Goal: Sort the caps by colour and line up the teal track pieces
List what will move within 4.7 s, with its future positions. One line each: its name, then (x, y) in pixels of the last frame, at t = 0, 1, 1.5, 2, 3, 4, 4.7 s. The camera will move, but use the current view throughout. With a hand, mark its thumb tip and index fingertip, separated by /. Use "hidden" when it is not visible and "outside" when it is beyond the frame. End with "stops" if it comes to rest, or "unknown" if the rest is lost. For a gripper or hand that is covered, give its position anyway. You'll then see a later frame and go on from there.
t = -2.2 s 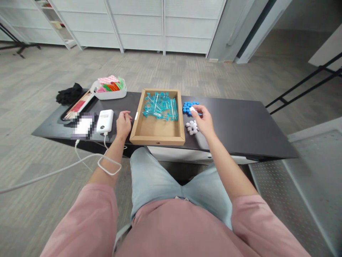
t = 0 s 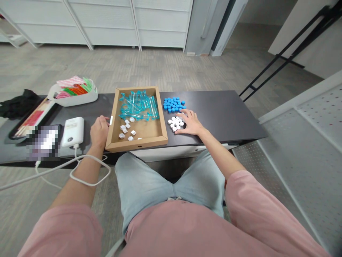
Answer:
handful of white caps: (179, 123) (186, 121) (193, 113) (155, 112) (138, 131) (138, 131) hidden
handful of white caps: (173, 124) (173, 124) (173, 124) (173, 123) (173, 122) (184, 117) (142, 126)
right hand: (174, 133)/(175, 115) (181, 122)/(182, 118) (189, 114)/(189, 111) (148, 115)/(146, 111) (171, 134)/(171, 112) (178, 116)/(180, 117) (136, 122)/(136, 121)

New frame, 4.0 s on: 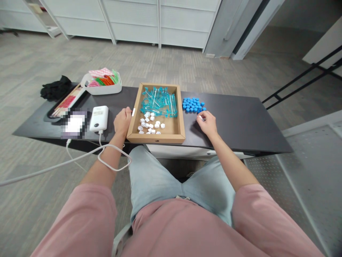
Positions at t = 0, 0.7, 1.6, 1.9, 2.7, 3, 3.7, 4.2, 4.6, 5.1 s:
handful of white caps: (203, 119) (163, 122) hidden hidden hidden hidden hidden hidden hidden hidden
handful of blue caps: (198, 106) (198, 106) (192, 111) (196, 116) (202, 121) (203, 122) (211, 116) (159, 129) stops
right hand: (196, 117)/(197, 119) (157, 118)/(156, 117) (186, 115)/(188, 104) (191, 119)/(192, 110) (197, 121)/(197, 117) (197, 121)/(197, 120) (205, 110)/(202, 113) (159, 115)/(157, 116) (199, 118)/(206, 105) (181, 116)/(183, 105)

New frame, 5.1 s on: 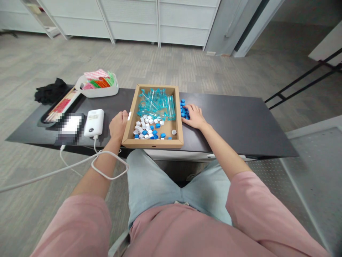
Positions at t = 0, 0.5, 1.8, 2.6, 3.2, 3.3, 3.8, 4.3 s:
handful of blue caps: (186, 113) (195, 121) (197, 122) (160, 124) (158, 128) (158, 128) hidden hidden
handful of blue caps: (182, 104) (182, 104) (182, 104) (182, 104) (189, 114) (185, 111) (183, 114) (192, 113)
right hand: (180, 118)/(182, 107) (190, 121)/(189, 118) (192, 123)/(193, 121) (159, 119)/(154, 118) (186, 125)/(191, 104) (181, 122)/(183, 100) (179, 117)/(178, 113) (186, 106)/(188, 110)

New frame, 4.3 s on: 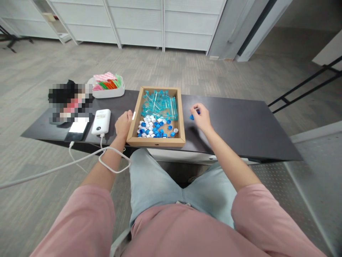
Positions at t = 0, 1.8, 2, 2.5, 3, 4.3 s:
clear teal track pieces: hidden (243, 104) (259, 108) (261, 109) (265, 111) (264, 111)
right hand: (189, 108)/(190, 112) (236, 111)/(239, 106) (253, 113)/(257, 109) (257, 117)/(260, 112) (272, 112)/(273, 110) (168, 99)/(171, 99)

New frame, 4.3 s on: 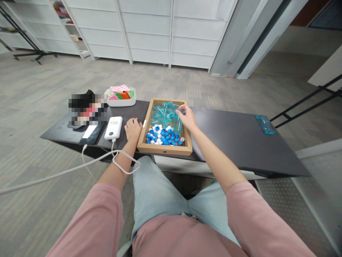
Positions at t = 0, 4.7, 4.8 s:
clear teal track pieces: (178, 119) (262, 123) (262, 123)
right hand: (176, 110)/(178, 110) (269, 125)/(272, 121) (246, 119)/(247, 117)

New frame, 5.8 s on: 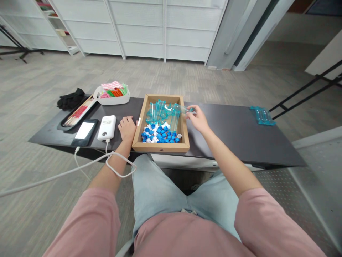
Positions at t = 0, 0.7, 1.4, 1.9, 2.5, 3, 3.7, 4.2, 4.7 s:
clear teal track pieces: (188, 111) (196, 111) (240, 114) (245, 114) stops
small curved teal track piece: hidden hidden hidden hidden hidden (173, 107) (171, 107) (209, 109) (217, 118)
left hand: (135, 122)/(132, 118) (133, 122)/(131, 118) (128, 123)/(131, 115) (131, 121)/(129, 118) (134, 122)/(132, 118) (135, 122)/(132, 118) (133, 123)/(132, 118) (131, 122)/(130, 119) (129, 122)/(129, 119)
right hand: (186, 114)/(186, 109) (202, 118)/(200, 112) (232, 121)/(232, 119) (220, 113)/(220, 108) (163, 116)/(166, 109) (172, 110)/(169, 103) (167, 103)/(168, 107) (211, 102)/(209, 104) (219, 119)/(218, 116)

